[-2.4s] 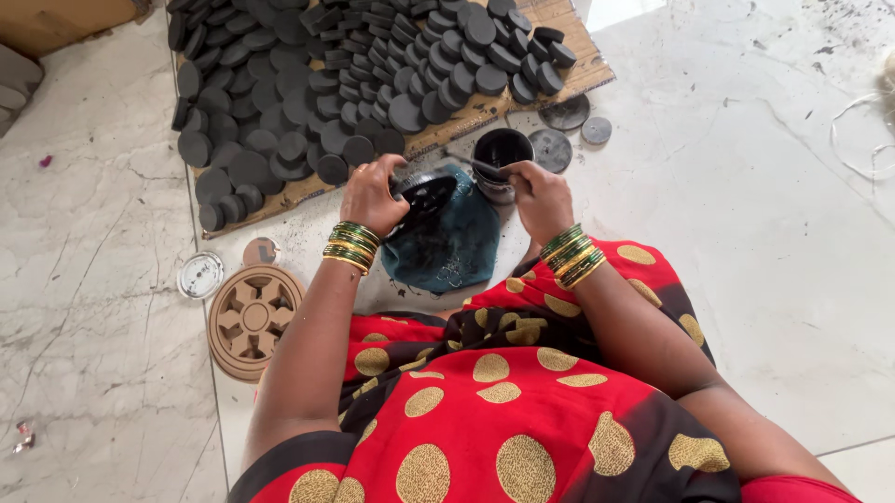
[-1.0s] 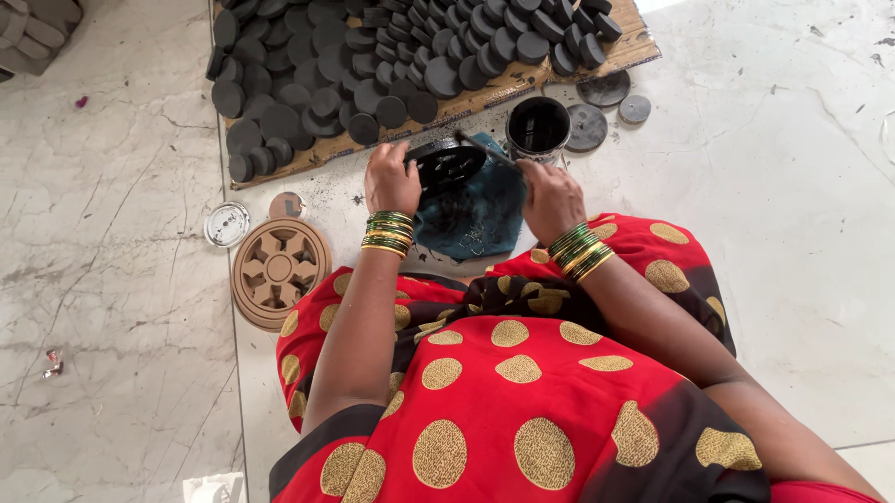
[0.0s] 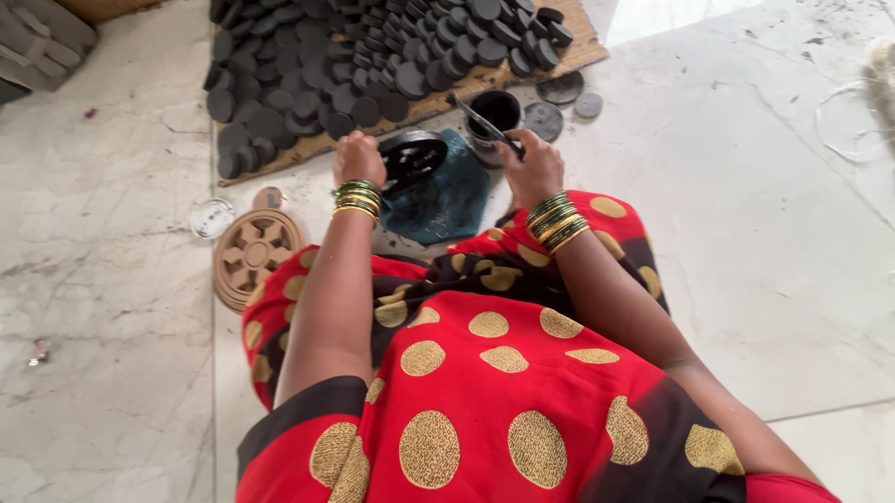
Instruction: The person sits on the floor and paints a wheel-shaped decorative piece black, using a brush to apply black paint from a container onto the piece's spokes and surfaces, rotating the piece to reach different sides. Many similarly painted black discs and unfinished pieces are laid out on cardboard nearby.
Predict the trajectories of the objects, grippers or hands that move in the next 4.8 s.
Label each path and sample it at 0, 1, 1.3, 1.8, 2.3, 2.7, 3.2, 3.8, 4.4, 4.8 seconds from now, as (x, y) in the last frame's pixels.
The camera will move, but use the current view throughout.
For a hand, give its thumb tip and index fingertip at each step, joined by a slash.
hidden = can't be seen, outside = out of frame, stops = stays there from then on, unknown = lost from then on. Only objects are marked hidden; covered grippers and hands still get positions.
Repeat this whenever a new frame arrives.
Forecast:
black spoked decorative wheel: (408, 159) (408, 161) (425, 166) (433, 161) (434, 159) stops
thin paintbrush: (485, 124) (495, 171) (535, 155) (541, 133) (538, 120) (569, 119) (549, 112) (529, 116) (504, 121) (504, 120)
left hand: (371, 148)/(375, 144) (379, 157)/(375, 150) (398, 174)/(393, 165) (405, 177)/(400, 164) (409, 178)/(403, 160) (412, 170)/(394, 146) (424, 169)/(401, 138) (422, 170)/(399, 139) (422, 169)/(399, 138) (412, 171)/(394, 140)
right hand: (502, 146)/(509, 138) (518, 187)/(522, 179) (548, 167)/(553, 164) (539, 138)/(549, 135) (535, 115)/(545, 116) (586, 96)/(588, 97) (591, 101)/(584, 102) (565, 94)/(565, 96) (534, 108)/(535, 107) (531, 106)/(534, 103)

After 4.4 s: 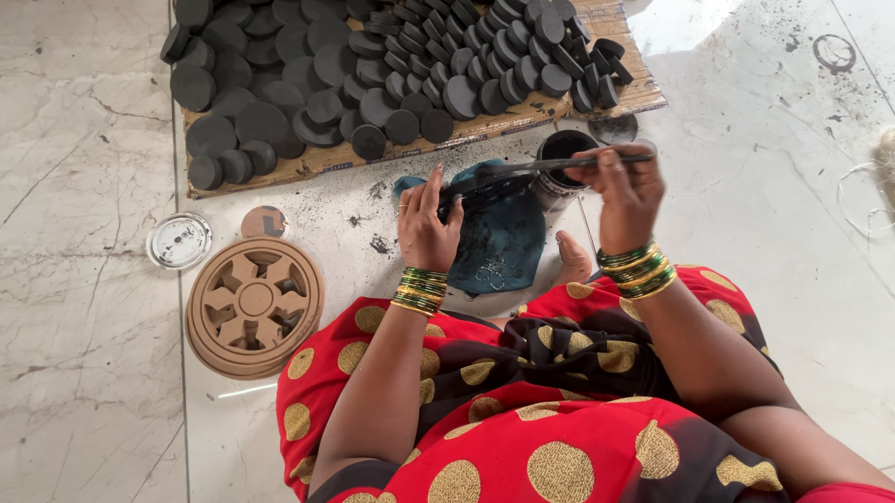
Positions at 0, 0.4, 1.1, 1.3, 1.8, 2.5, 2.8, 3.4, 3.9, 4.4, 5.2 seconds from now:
black spoked decorative wheel: (485, 187) (483, 188) (481, 188) (482, 189) (485, 186) (482, 184) (487, 185) (477, 185) (466, 190) (451, 194) (433, 195)
thin paintbrush: (571, 163) (572, 162) (561, 158) (548, 168) (538, 167) (499, 185) (549, 174) (582, 157) (566, 158) (555, 159) (498, 168)
left hand: (457, 199)/(438, 164) (445, 201)/(429, 165) (438, 202)/(431, 185) (440, 201)/(434, 186) (441, 199)/(435, 183) (444, 200)/(435, 183) (445, 198)/(437, 184) (438, 198)/(430, 185) (421, 207)/(412, 192) (398, 219)/(390, 203) (411, 189)/(403, 175)
right hand: (611, 156)/(610, 154) (608, 154)/(610, 149) (599, 152)/(603, 148) (579, 162)/(582, 157) (570, 163)/(572, 157) (528, 188)/(529, 179) (563, 174)/(565, 167) (614, 148)/(618, 146) (603, 149)/(604, 149) (592, 153)/(593, 155) (531, 161)/(532, 158)

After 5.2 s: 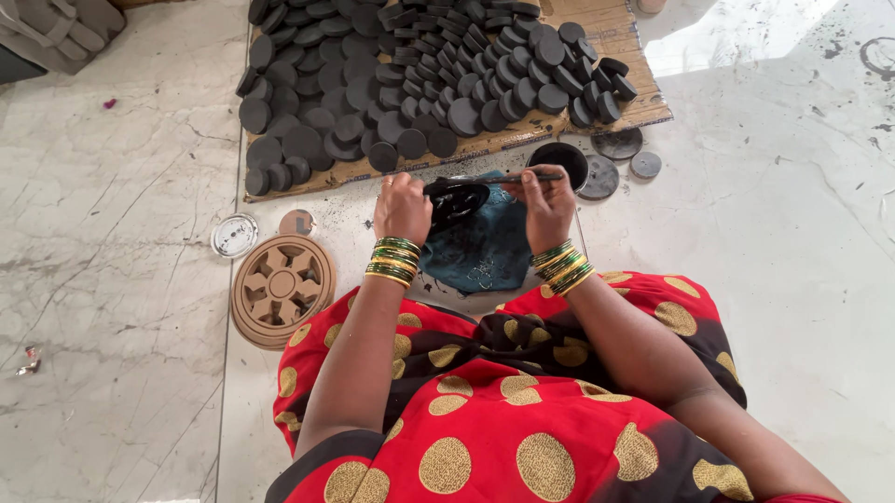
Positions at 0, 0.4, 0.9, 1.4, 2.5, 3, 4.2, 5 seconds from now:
black spoked decorative wheel: (446, 204) (432, 209) (427, 209) (421, 209) (443, 216) (445, 217) (439, 214) (437, 214)
thin paintbrush: (499, 179) (508, 169) (504, 176) (522, 161) (543, 166) (528, 165) (504, 178) (512, 173)
left hand: (426, 198)/(420, 186) (401, 203)/(395, 190) (409, 202)/(402, 184) (410, 192)/(397, 180) (413, 216)/(405, 205) (413, 218)/(405, 207) (407, 217)/(397, 207) (403, 216)/(394, 205)
right hand: (530, 173)/(532, 170) (542, 157)/(543, 158) (537, 159)/(538, 161) (556, 151)/(557, 152) (570, 145)/(572, 147) (543, 155)/(545, 154) (516, 182)/(517, 174) (523, 176)/(525, 171)

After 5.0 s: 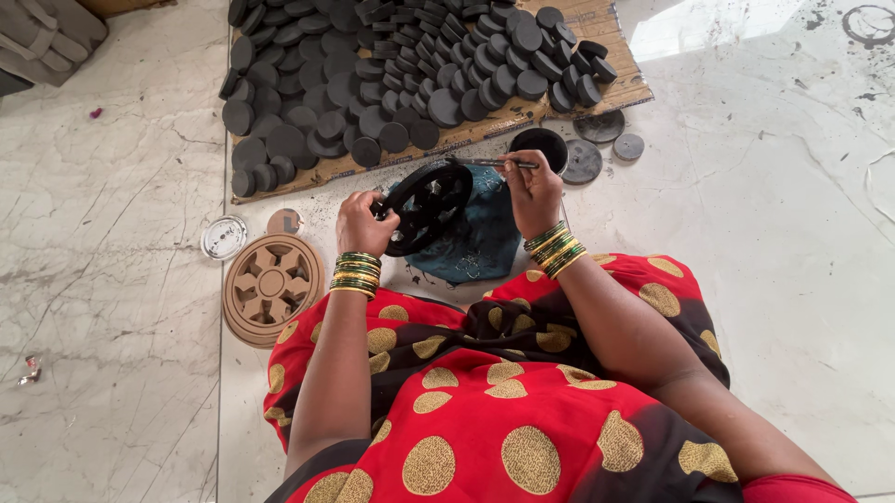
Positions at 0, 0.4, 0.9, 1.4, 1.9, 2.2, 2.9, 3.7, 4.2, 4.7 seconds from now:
black spoked decorative wheel: (425, 207) (419, 209) (413, 211) (418, 203) (430, 205) (428, 204) (423, 206) (411, 207) (407, 202) (409, 199)
thin paintbrush: (495, 162) (479, 168) (472, 172) (508, 147) (439, 205) (486, 169) (484, 170) (494, 178) (485, 176) (467, 183)
left hand: (391, 211)/(382, 200) (404, 188)/(394, 172) (404, 178)/(397, 167) (402, 181)/(392, 168) (397, 203)/(385, 189) (391, 204)/(382, 192) (385, 210)/(376, 197) (367, 213)/(358, 202) (363, 203)/(352, 197) (367, 196)/(357, 195)
right hand: (506, 164)/(508, 159) (489, 174)/(492, 167) (484, 175)/(485, 168) (524, 147)/(525, 145) (450, 225)/(450, 217) (496, 176)/(498, 169) (500, 174)/(501, 170) (505, 167)/(507, 168) (493, 177)/(498, 178) (477, 189)/(481, 183)

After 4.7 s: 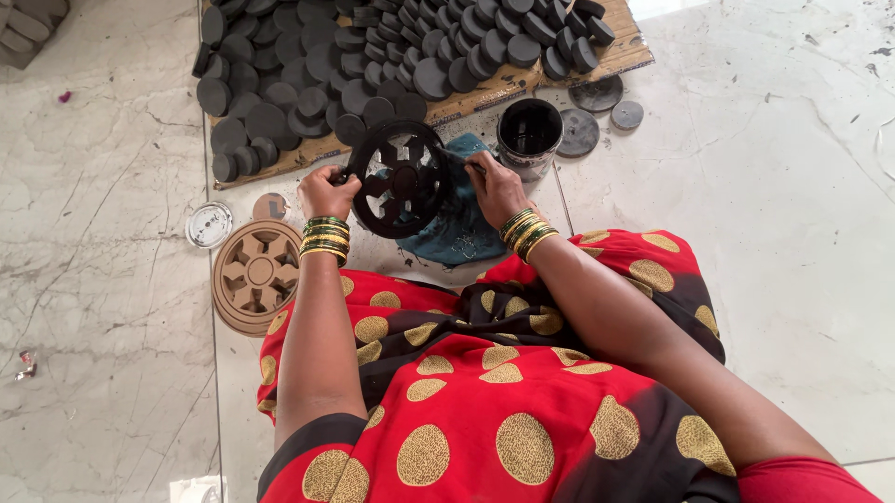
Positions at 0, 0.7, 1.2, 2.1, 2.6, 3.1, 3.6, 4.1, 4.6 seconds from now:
black spoked decorative wheel: (400, 177) (400, 178) (404, 171) (412, 164) stops
thin paintbrush: (459, 159) (467, 156) (457, 167) (457, 192) (468, 173) (452, 160) (427, 179) (407, 199) (412, 202)
left hand: (357, 177)/(346, 175) (358, 177)/(349, 175) (364, 161)/(355, 164) (382, 149)/(367, 144) (387, 135)/(370, 125) (386, 140)/(374, 129) stops
right hand: (469, 166)/(473, 159) (470, 162)/(475, 156) (469, 170)/(474, 167) (463, 187)/(466, 184) (492, 158)/(490, 159) (472, 154)/(473, 156) (443, 184)/(446, 178) (427, 224)/(423, 213) (425, 219)/(427, 213)

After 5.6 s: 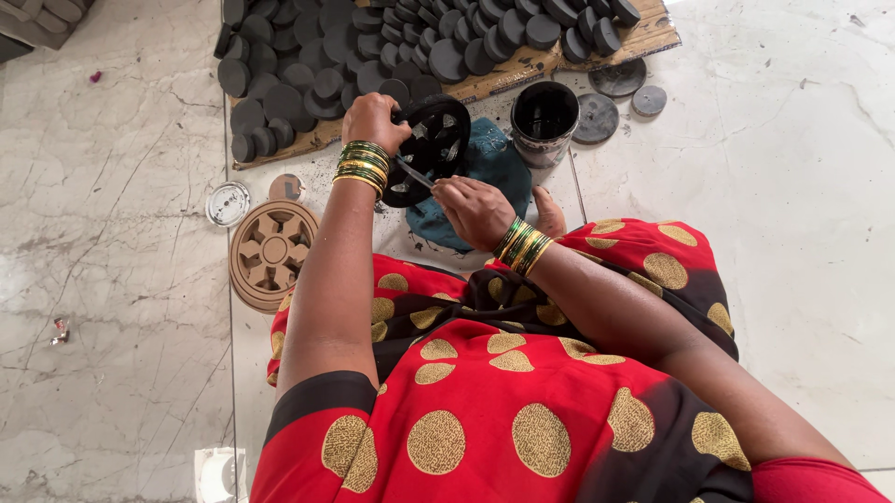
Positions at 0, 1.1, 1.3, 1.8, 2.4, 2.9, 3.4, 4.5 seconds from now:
thin paintbrush: (421, 177) (427, 174) (429, 176) (437, 176) (431, 172) (429, 176) (455, 160) (453, 147)
right hand: (438, 203)/(438, 192) (436, 179)/(439, 173) (444, 184)/(448, 177) (457, 175)/(456, 175) (440, 191)/(445, 182) (441, 196)/(443, 185) (466, 174)/(472, 171) (482, 146)/(471, 151)

